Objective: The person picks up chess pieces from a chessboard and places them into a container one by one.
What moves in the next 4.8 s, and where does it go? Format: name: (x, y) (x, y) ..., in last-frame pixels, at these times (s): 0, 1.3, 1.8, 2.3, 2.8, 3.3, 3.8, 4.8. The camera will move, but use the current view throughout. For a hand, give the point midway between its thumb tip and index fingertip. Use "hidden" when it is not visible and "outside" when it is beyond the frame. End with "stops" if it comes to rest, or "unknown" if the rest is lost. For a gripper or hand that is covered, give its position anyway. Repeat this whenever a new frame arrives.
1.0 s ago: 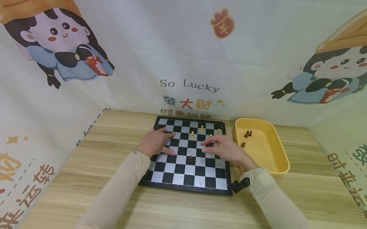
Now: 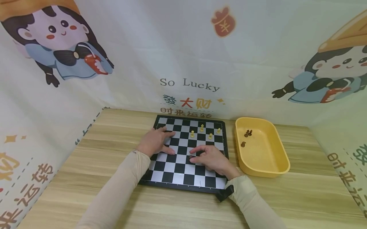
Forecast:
dark brown chess pawn: (191, 157) (190, 156) (193, 154) (210, 141) (228, 130) (240, 126) (248, 124) (246, 135)
right hand: (185, 154) (184, 155) (187, 154) (202, 142) (219, 132) (230, 128) (237, 126) (238, 132)

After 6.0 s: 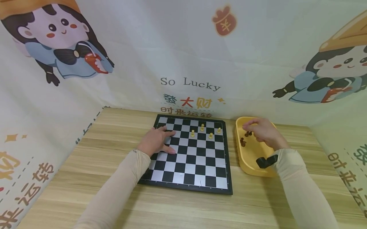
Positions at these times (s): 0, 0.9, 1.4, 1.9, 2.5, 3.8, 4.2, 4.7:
cream chess pawn: (211, 135) (211, 135) (211, 135) (211, 135) (211, 134) (210, 133) (218, 129) (230, 124)
right hand: (234, 127) (207, 124) (204, 129) (203, 134) (203, 134) (203, 132) (210, 129) (221, 126)

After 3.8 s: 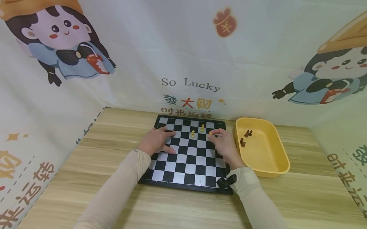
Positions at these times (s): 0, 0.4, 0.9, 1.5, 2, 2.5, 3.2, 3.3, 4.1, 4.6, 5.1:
cream chess pawn: (210, 134) (218, 129) (230, 125) (247, 123) (250, 128) (247, 138) (245, 140) stops
right hand: (203, 133) (210, 129) (222, 126) (237, 124) (240, 129) (239, 135) (239, 138) (239, 138) (239, 134) (230, 126) (214, 123)

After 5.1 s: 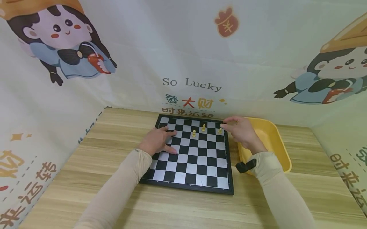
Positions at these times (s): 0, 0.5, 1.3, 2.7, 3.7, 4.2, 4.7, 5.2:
cream chess pawn: (194, 134) (194, 134) (194, 134) (194, 133) (195, 130) (204, 124) (218, 121) (229, 120)
right hand: (215, 123) (201, 124) (189, 130) (187, 133) (188, 132) (197, 126) (209, 123) (220, 121)

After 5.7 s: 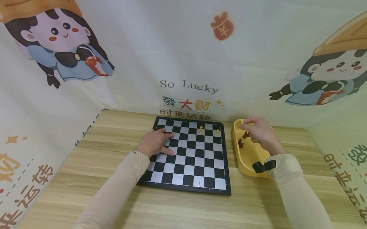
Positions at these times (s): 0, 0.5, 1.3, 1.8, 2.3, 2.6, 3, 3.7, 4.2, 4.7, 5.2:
cream chess pawn: (242, 122) (248, 129) (247, 140) stops
right hand: (231, 124) (237, 131) (238, 139) (238, 139) (239, 136) (238, 131) (231, 127) (212, 122) (199, 124) (194, 123) (195, 126)

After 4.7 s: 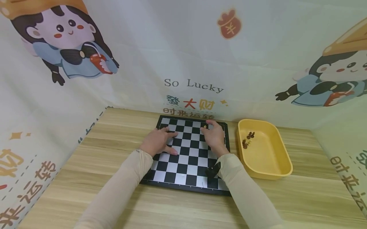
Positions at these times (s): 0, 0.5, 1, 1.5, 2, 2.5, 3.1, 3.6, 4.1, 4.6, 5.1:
cream chess piece: (205, 128) (205, 128) (205, 128) (205, 128) (203, 128) (202, 130) (207, 128) (215, 126) (226, 123) (240, 124) (249, 129)
right hand: (198, 123) (198, 126) (197, 126) (198, 127) (195, 127) (194, 128) (199, 129) (206, 127) (216, 125) (229, 127) (238, 130)

